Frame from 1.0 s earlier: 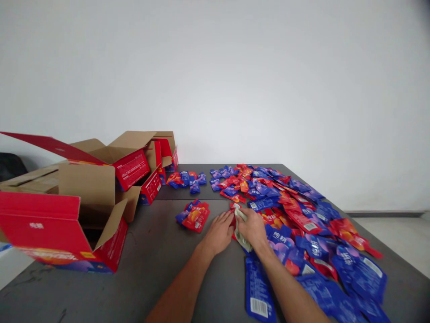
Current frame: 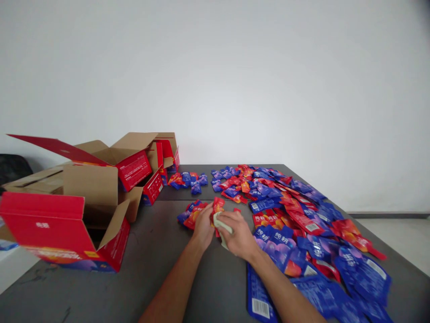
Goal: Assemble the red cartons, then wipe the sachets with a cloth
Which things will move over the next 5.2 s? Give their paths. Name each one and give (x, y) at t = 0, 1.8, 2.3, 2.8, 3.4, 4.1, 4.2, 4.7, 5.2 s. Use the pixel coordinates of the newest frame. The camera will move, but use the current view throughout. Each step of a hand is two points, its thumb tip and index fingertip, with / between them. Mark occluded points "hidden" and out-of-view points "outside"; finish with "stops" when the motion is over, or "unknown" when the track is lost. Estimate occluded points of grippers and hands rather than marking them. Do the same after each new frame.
pale green cloth: (222, 227) (220, 227) (221, 231) (241, 233) (234, 238) (233, 225) (236, 223) (230, 230) (233, 228)
red sachet: hidden hidden (216, 212) (196, 213) (202, 215) stops
red sachet: (237, 213) (237, 213) (237, 213) (237, 213) (233, 215) (226, 224) (229, 222) (222, 211) (220, 212)
right hand: (222, 227)/(216, 220) (218, 227)/(212, 220) (219, 230)/(214, 225) (239, 218)/(238, 215) (230, 223)/(227, 219) (232, 215)/(228, 207) (235, 213)/(231, 205) (229, 218)/(225, 211) (232, 215)/(231, 208)

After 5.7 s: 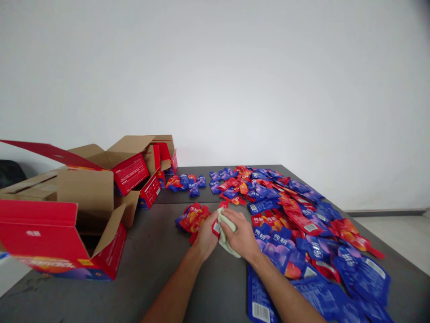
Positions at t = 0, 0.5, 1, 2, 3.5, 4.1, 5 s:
pale green cloth: (226, 232) (232, 224) (233, 224) (232, 234) (248, 223) (225, 232) (225, 225)
red sachet: (218, 223) (220, 223) (222, 225) (193, 211) (191, 215) stops
blue sachet: hidden hidden hidden hidden (238, 232) (216, 213) (219, 226)
left hand: (218, 211)/(225, 211) (217, 213)/(223, 207) (221, 218)/(228, 210) (198, 219)/(203, 212) (234, 230)/(235, 233) (213, 217)/(210, 213) (215, 235)/(225, 212)
right hand: (223, 223)/(220, 213) (229, 217)/(226, 211) (231, 218)/(227, 213) (229, 223)/(225, 217) (246, 209)/(244, 204) (222, 228)/(216, 222) (226, 222)/(218, 217)

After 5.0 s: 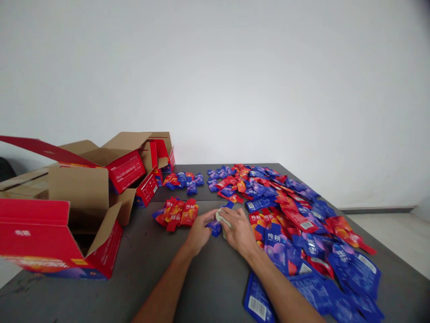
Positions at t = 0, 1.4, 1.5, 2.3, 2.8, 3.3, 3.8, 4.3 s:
pale green cloth: (223, 223) (223, 232) (222, 232) (220, 228) (219, 232) (219, 229) (221, 224) (226, 234)
blue sachet: (216, 224) (214, 215) (214, 217) (217, 215) (213, 212) (218, 221) (216, 225) (212, 225)
left hand: (212, 233)/(223, 210) (214, 218)/(214, 206) (217, 219)/(218, 208) (219, 228)/(220, 206) (213, 227)/(213, 205) (216, 232)/(222, 210) (213, 233)/(223, 211) (216, 219)/(218, 207)
right hand: (224, 220)/(216, 215) (220, 222)/(216, 214) (219, 222)/(215, 215) (220, 228)/(211, 226) (218, 230)/(212, 229) (219, 227)/(211, 223) (222, 222)/(216, 217) (224, 223)/(218, 219)

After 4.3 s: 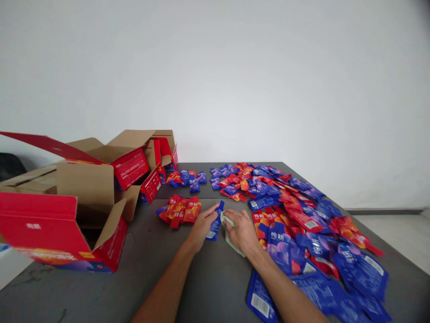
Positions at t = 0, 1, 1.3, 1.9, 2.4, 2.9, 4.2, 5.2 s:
pale green cloth: (229, 232) (241, 226) (244, 224) (243, 224) (242, 227) (239, 225) (235, 220) (233, 228)
blue sachet: (215, 223) (196, 216) stops
blue sachet: hidden hidden hidden (227, 203) (225, 203) (222, 203) (225, 223) (215, 212)
left hand: (219, 217)/(221, 205) (227, 210)/(230, 201) (237, 199)/(236, 190) (225, 213)/(228, 207) (233, 206)/(225, 205) (221, 207)/(219, 199) (223, 235)/(232, 207) (214, 211)/(211, 201)
right hand: (227, 221)/(221, 217) (240, 212)/(237, 207) (244, 211)/(241, 206) (242, 211)/(239, 207) (240, 212)/(236, 208) (237, 213)/(233, 207) (233, 212)/(227, 207) (229, 216)/(226, 209)

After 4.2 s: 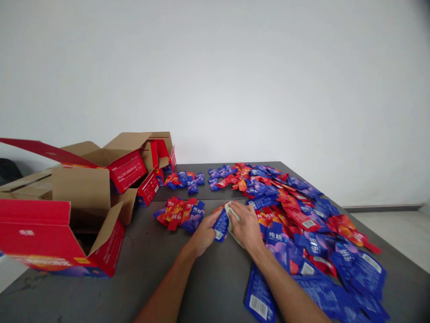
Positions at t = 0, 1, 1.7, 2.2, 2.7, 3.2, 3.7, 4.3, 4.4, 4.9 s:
pale green cloth: (232, 221) (230, 229) (214, 234) (222, 232) (230, 239) (234, 240) (235, 239) (224, 236) (226, 232) (221, 228)
blue sachet: (221, 224) (211, 213) (214, 212) (215, 222) (209, 212) (192, 217) stops
left hand: (220, 237)/(229, 208) (211, 212)/(208, 203) (212, 209)/(214, 201) (216, 215)/(221, 206) (214, 219)/(217, 208) (213, 218)/(216, 209) (220, 220)/(223, 215) (220, 224)/(222, 205) (220, 227)/(223, 206) (217, 226)/(222, 206)
right hand: (230, 213)/(224, 208) (226, 217)/(223, 210) (213, 233)/(206, 229) (219, 225)/(213, 222) (225, 224)/(221, 221) (230, 223)/(226, 221) (231, 221)/(227, 220) (221, 226)/(213, 222) (225, 222)/(217, 217) (222, 224)/(214, 222)

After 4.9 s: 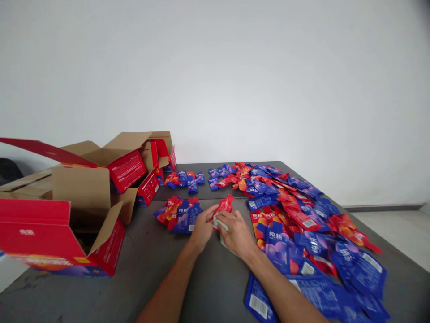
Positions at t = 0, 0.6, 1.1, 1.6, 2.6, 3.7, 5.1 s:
pale green cloth: (222, 228) (227, 228) (229, 228) (222, 231) (227, 240) (293, 257) (234, 223)
red sachet: (222, 211) (217, 212) (212, 209) (213, 209) (214, 209) (199, 214) (199, 214)
blue sachet: hidden hidden hidden hidden hidden (275, 239) (220, 213)
blue sachet: (259, 297) (259, 297) (259, 297) (259, 297) (259, 297) (267, 313) (220, 256)
left hand: (217, 225)/(222, 205) (216, 222)/(217, 203) (210, 210)/(207, 200) unknown
right hand: (223, 224)/(215, 222) (226, 218)/(220, 212) (226, 216)/(223, 210) (219, 223)/(214, 216) (222, 227)/(217, 228) (289, 236)/(288, 227) (233, 210)/(230, 204)

